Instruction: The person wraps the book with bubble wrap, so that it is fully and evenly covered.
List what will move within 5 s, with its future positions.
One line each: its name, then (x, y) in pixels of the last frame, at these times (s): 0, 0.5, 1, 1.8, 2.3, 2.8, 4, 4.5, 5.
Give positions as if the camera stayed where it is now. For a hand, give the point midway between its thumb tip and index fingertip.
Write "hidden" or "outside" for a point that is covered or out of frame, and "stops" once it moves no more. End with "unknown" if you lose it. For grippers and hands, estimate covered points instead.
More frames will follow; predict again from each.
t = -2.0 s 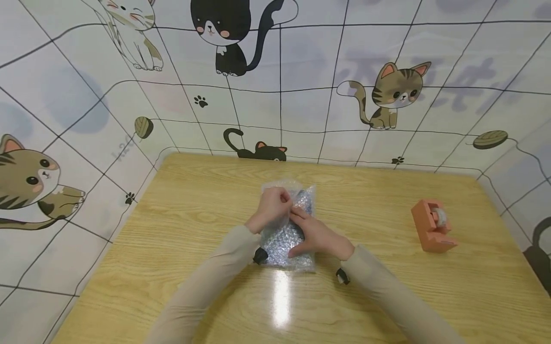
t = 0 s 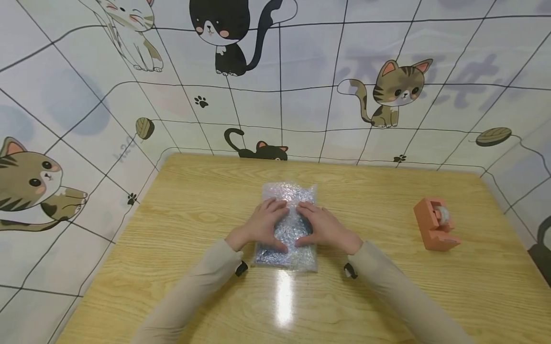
right hand: (299, 225) (299, 225) (299, 226) (439, 215) unknown

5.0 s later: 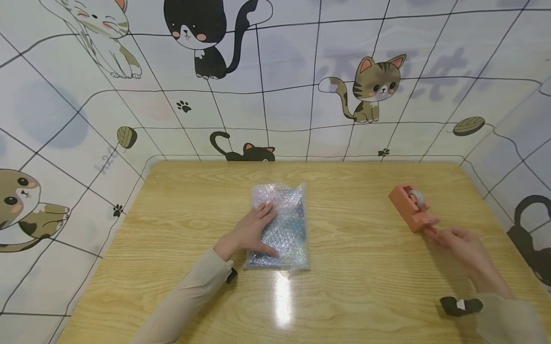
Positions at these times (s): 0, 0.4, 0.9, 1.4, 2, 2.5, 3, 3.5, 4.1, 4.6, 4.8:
piece of clear tape: hidden hidden hidden hidden hidden hidden hidden (380, 223) (316, 207) (289, 210) (280, 213)

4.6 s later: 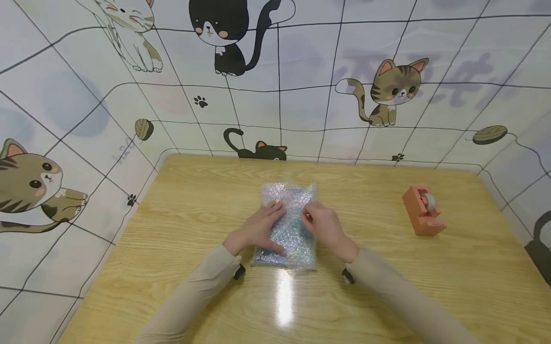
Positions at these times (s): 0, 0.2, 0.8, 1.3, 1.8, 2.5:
right hand: (308, 216) (299, 218) (297, 226) (294, 228) (294, 230) (300, 235)

